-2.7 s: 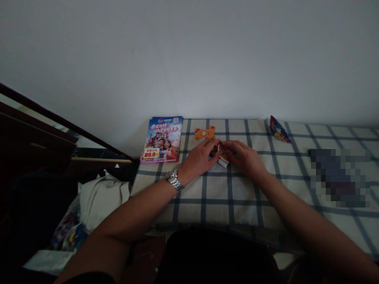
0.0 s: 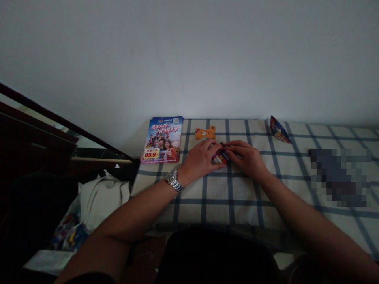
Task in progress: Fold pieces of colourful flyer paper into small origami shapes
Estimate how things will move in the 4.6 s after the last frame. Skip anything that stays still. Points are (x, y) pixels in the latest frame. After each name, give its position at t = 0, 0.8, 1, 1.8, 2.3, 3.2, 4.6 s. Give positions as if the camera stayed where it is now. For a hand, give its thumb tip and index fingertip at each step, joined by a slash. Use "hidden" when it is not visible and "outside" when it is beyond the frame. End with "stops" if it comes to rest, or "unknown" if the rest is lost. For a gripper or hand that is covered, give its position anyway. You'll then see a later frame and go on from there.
left hand: (224, 166)/(222, 149) (221, 154)/(224, 144) (222, 155)/(226, 147) (219, 154)/(228, 148) (217, 151)/(221, 144) (217, 154)/(216, 148) (219, 155)/(219, 147)
right hand: (228, 152)/(223, 151) (228, 154)/(225, 141) (229, 152)/(226, 143) (229, 152)/(227, 149) (230, 151)/(228, 144) (226, 155)/(222, 150) (222, 157)/(220, 149)

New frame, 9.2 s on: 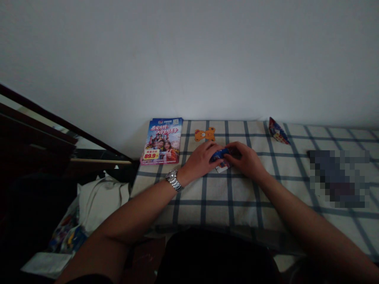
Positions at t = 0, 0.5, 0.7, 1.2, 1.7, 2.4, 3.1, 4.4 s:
left hand: (223, 161)/(224, 150) (218, 152)/(222, 150) (218, 151)/(222, 149) (218, 151)/(222, 150) (218, 150)/(221, 146) (216, 144)/(213, 149) (218, 147)/(215, 151) (219, 148)/(218, 150)
right hand: (225, 155)/(226, 150) (228, 151)/(229, 148) (228, 151)/(227, 151) (228, 152)/(228, 153) (227, 151)/(228, 152) (227, 151)/(228, 154) stops

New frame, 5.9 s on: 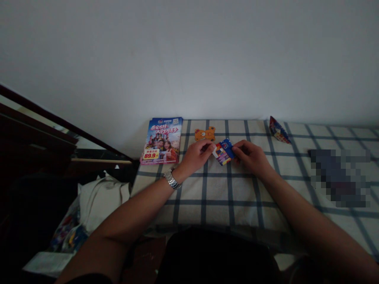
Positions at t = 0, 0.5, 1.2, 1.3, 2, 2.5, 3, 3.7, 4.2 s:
left hand: (217, 145)/(215, 150) (216, 143)/(212, 151) (216, 147)/(217, 142) (217, 148)/(219, 147) (217, 151)/(220, 149) (218, 146)/(216, 144) (219, 147)/(216, 146) (221, 151)/(219, 152) (223, 151)/(218, 155)

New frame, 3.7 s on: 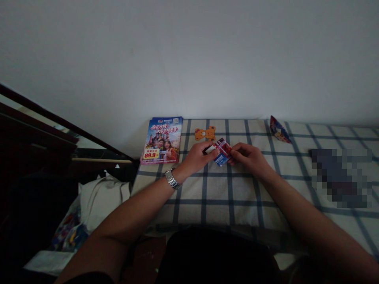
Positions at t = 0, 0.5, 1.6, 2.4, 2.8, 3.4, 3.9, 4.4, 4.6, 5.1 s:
partly folded colourful flyer paper: (220, 151) (222, 154) (224, 152) (222, 158) (222, 158) (221, 161) (219, 161) (220, 163) (222, 164) (223, 165)
right hand: (230, 152)/(230, 155) (229, 153)/(230, 158) (229, 151)/(230, 155) (227, 156)/(226, 160) (228, 153)/(227, 159) (227, 156)/(225, 162) (226, 156)/(225, 162) (226, 157)/(225, 163) (226, 158)/(225, 162) (226, 156)/(224, 158)

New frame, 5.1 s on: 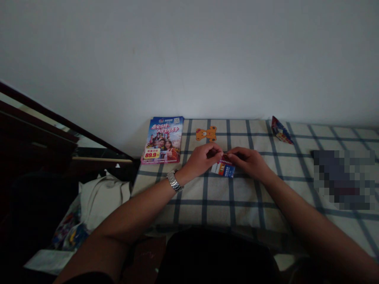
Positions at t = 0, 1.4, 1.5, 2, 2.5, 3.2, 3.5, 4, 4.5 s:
partly folded colourful flyer paper: (224, 165) (224, 163) (225, 163) (225, 164) (224, 159) (225, 158) (225, 159) (223, 155) (226, 164)
left hand: (224, 154)/(221, 156) (221, 149)/(218, 153) (220, 149)/(218, 154) (223, 153)/(223, 155) (221, 149)/(221, 152) (220, 148)/(217, 152) (221, 147)/(217, 152) (218, 145)/(216, 147) (225, 155)/(224, 156)
right hand: (227, 156)/(225, 158) (230, 154)/(228, 156) (230, 154)/(228, 157) (229, 155)/(228, 158) (231, 151)/(229, 154) (232, 151)/(230, 153) (231, 150)/(230, 153) (232, 149)/(228, 148) (230, 154)/(227, 152)

